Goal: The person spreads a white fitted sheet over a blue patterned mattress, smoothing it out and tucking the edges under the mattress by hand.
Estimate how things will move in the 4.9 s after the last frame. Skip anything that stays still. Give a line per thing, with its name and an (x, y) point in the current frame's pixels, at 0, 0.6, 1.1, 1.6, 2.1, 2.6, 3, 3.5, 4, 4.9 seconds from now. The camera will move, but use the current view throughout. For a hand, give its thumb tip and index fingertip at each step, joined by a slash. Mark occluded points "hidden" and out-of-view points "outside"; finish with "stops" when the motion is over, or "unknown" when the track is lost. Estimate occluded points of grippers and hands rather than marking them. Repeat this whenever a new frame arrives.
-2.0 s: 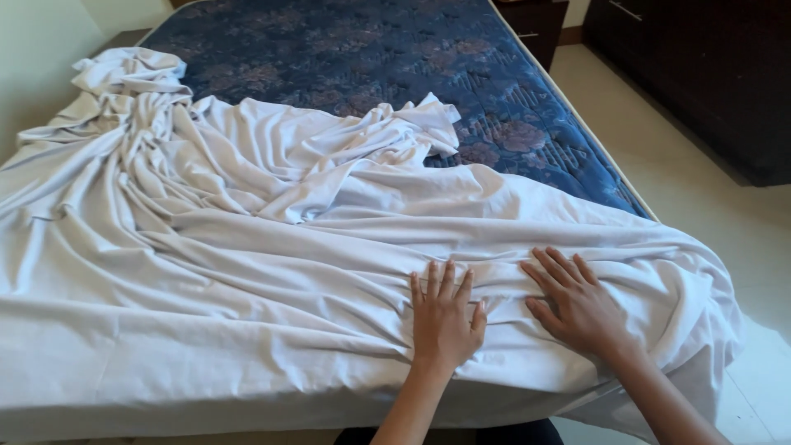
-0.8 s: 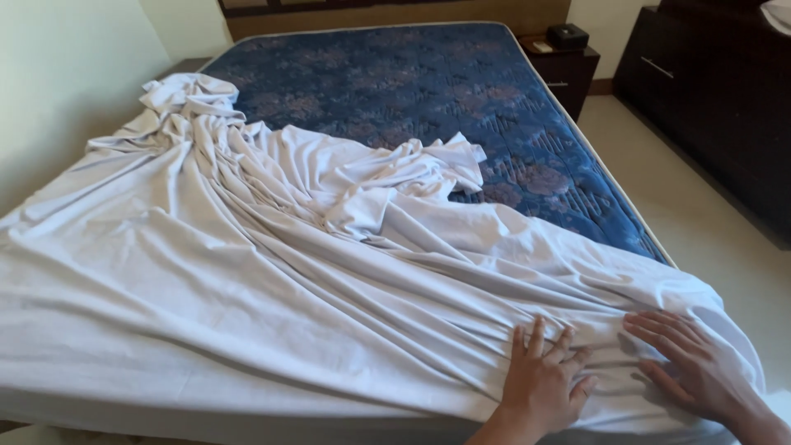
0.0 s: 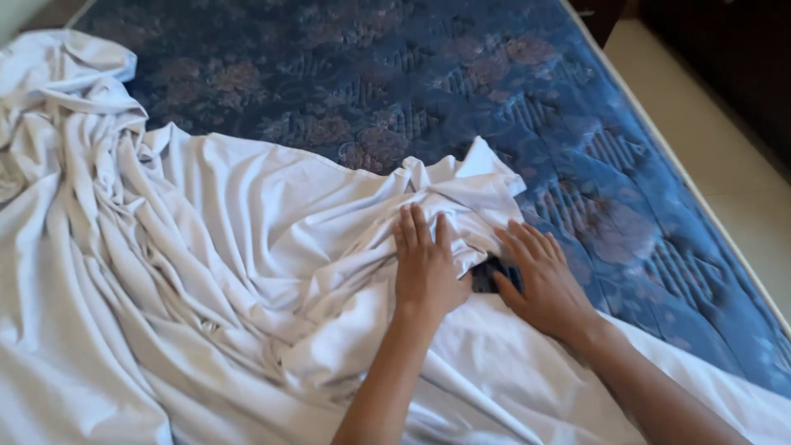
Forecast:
white bed sheet: (260, 309) (254, 266) (316, 237) (298, 235) (312, 273) (259, 441) outside outside (268, 431) (281, 377)
left hand: (473, 271)/(440, 208) (447, 166)/(438, 141) (446, 136)/(439, 108) (545, 231)/(545, 183) (583, 272)/(580, 229) (510, 432)/(513, 390) outside/(482, 434) outside/(475, 396) (495, 423)/(471, 381) (445, 262)/(448, 246)
right hand: (499, 277)/(503, 232) (470, 161)/(455, 138) (463, 144)/(454, 112) (567, 249)/(570, 201) (615, 309)/(658, 263) outside/(610, 425) outside outside/(627, 443) outside (498, 438)/(505, 386)

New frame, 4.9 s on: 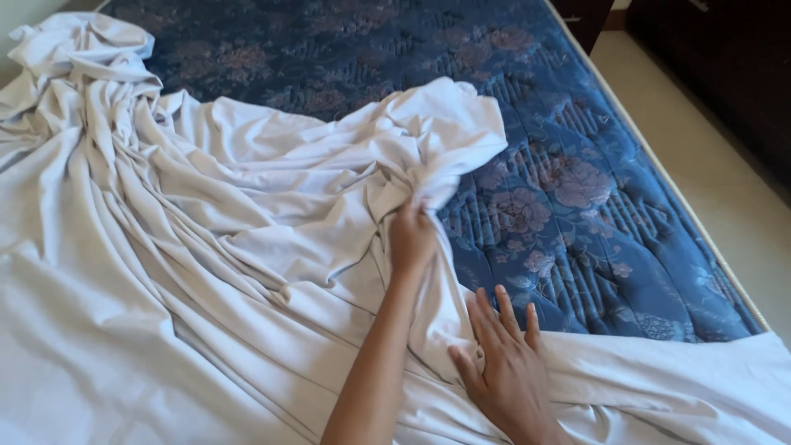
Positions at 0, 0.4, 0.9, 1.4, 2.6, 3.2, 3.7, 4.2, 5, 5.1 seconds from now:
white bed sheet: (272, 290) (201, 312) (184, 351) (192, 338) (198, 343) (217, 328) (248, 329) (378, 253) (489, 181) (496, 186)
left hand: (425, 206)/(428, 195) (291, 219)/(305, 208) (318, 280)/(266, 246) (335, 299)/(299, 273) (284, 312)/(275, 278) (291, 308)/(276, 276) (298, 300)/(295, 272) (444, 159)/(431, 143) (585, 100)/(576, 83) (601, 99)/(592, 81)
right hand: (461, 342)/(470, 300) (438, 354)/(427, 314) (460, 352)/(453, 321) (479, 364)/(474, 319) (343, 326)/(353, 281) (436, 297)/(428, 248) (483, 337)/(456, 300) (601, 191)/(596, 159) (653, 180)/(655, 171) (653, 192)/(655, 187)

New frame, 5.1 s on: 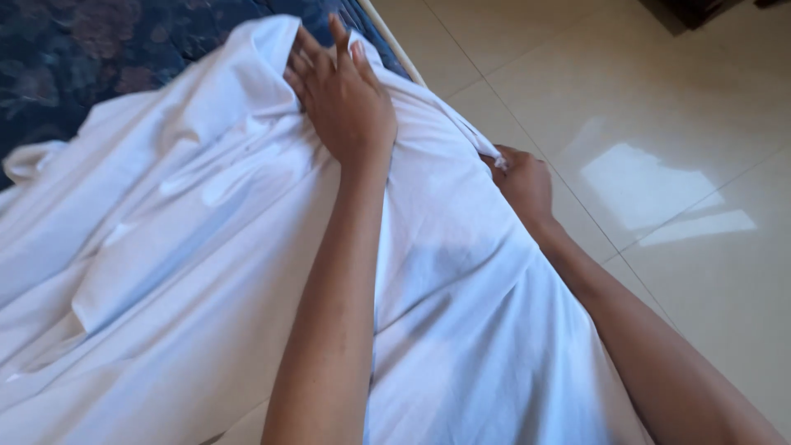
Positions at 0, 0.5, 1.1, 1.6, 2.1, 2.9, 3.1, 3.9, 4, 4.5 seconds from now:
white bed sheet: (272, 272) (258, 313) outside outside outside outside outside outside outside outside
left hand: (353, 50)/(325, 16) (345, 145)/(360, 129) outside outside outside outside outside outside outside outside
right hand: (486, 158)/(486, 144) (501, 187)/(493, 144) (435, 332)/(428, 310) outside outside outside/(385, 411) outside/(380, 404) outside outside outside

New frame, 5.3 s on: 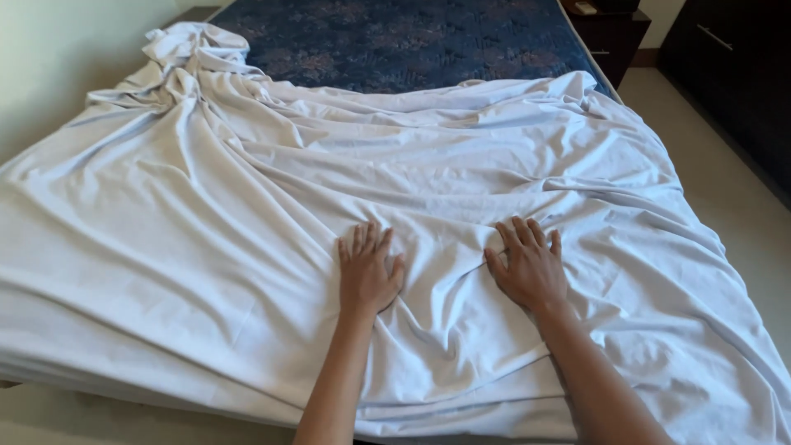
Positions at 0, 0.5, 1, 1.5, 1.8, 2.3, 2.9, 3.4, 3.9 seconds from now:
white bed sheet: (371, 229) (375, 223) (386, 233) (388, 242) (386, 240) (389, 245) (398, 242) (390, 237) (369, 229)
left hand: (400, 256)/(388, 229) (397, 259)/(386, 229) (413, 289)/(392, 252) (429, 304)/(405, 264) (432, 304)/(406, 264) (424, 292)/(409, 260) (467, 298)/(465, 296) (430, 267)/(429, 254) (370, 269)/(359, 233)
right hand: (488, 251)/(502, 222) (489, 255)/(503, 222) (517, 284)/(519, 245) (526, 275)/(528, 243) (527, 275)/(530, 243) (531, 277)/(530, 245) (582, 287)/(569, 260) (595, 267)/(588, 242) (417, 264)/(425, 236)

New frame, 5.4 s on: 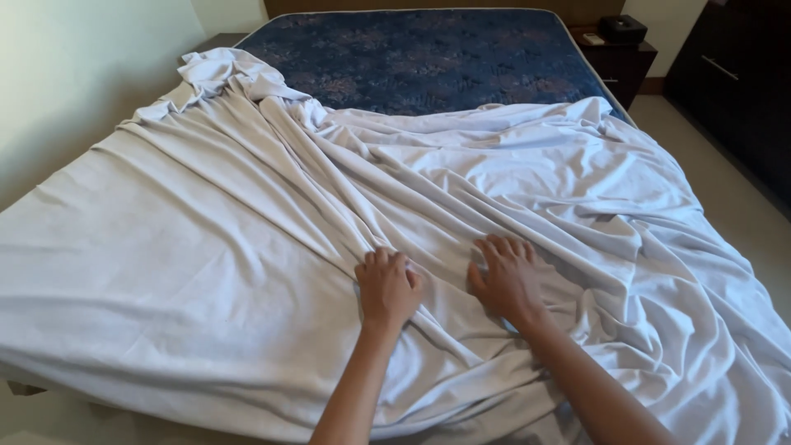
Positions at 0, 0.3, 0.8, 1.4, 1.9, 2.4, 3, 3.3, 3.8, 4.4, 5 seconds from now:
white bed sheet: (395, 247) (388, 236) (401, 243) (394, 249) (392, 244) (403, 259) (432, 269) (446, 260) (424, 272) (373, 240) (200, 223)
left hand: (411, 274)/(406, 263) (399, 266)/(387, 235) (405, 279)/(386, 247) (408, 283)/(390, 250) (409, 288)/(392, 254) (444, 322)/(412, 287) (433, 320)/(415, 288) (436, 319)/(416, 286) (449, 329)/(427, 293) (300, 326)/(314, 308) (147, 306)/(126, 277)
right hand: (472, 265)/(479, 240) (440, 264)/(451, 237) (445, 281)/(455, 250) (460, 277)/(464, 250) (457, 286)/(461, 256) (465, 307)/(466, 271) (469, 303)/(470, 272) (473, 307)/(472, 273) (487, 318)/(485, 283) (504, 278)/(511, 266) (178, 295)/(197, 259)

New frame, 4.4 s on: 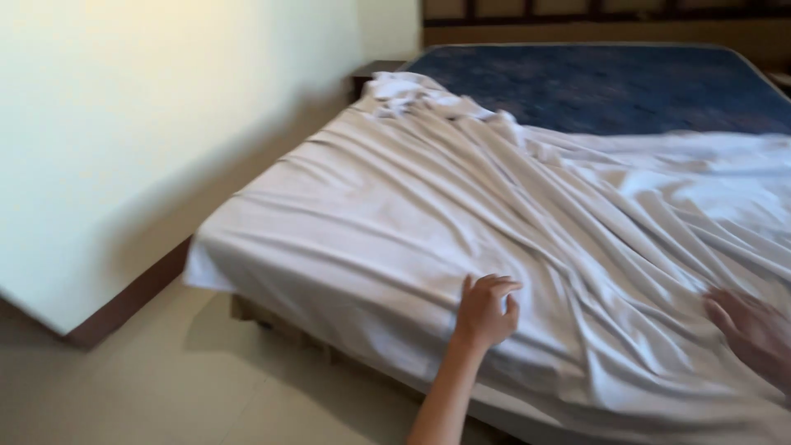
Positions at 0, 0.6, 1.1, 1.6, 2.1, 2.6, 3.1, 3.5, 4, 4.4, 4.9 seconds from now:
white bed sheet: (544, 247) (425, 203) (382, 202) (395, 212) (393, 218) (399, 210) (402, 210) (431, 217) (444, 223) (449, 220) (436, 199)
left hand: (518, 300)/(525, 289) (374, 262)/(359, 238) (335, 242)/(318, 225) (346, 264)/(343, 259) (343, 291)/(334, 281) (356, 266)/(344, 246) (356, 267)/(343, 248) (349, 271)/(339, 250) (351, 273)/(332, 256) (351, 278)/(342, 260) (392, 284)/(378, 263)
right hand: (703, 305)/(707, 295) (398, 258)/(409, 234) (357, 258)/(365, 234) (370, 274)/(367, 260) (377, 299)/(372, 283) (392, 265)/(394, 241) (393, 265)/(394, 242) (388, 269)/(392, 245) (388, 274)/(394, 246) (393, 276)/(396, 248) (425, 286)/(422, 250)

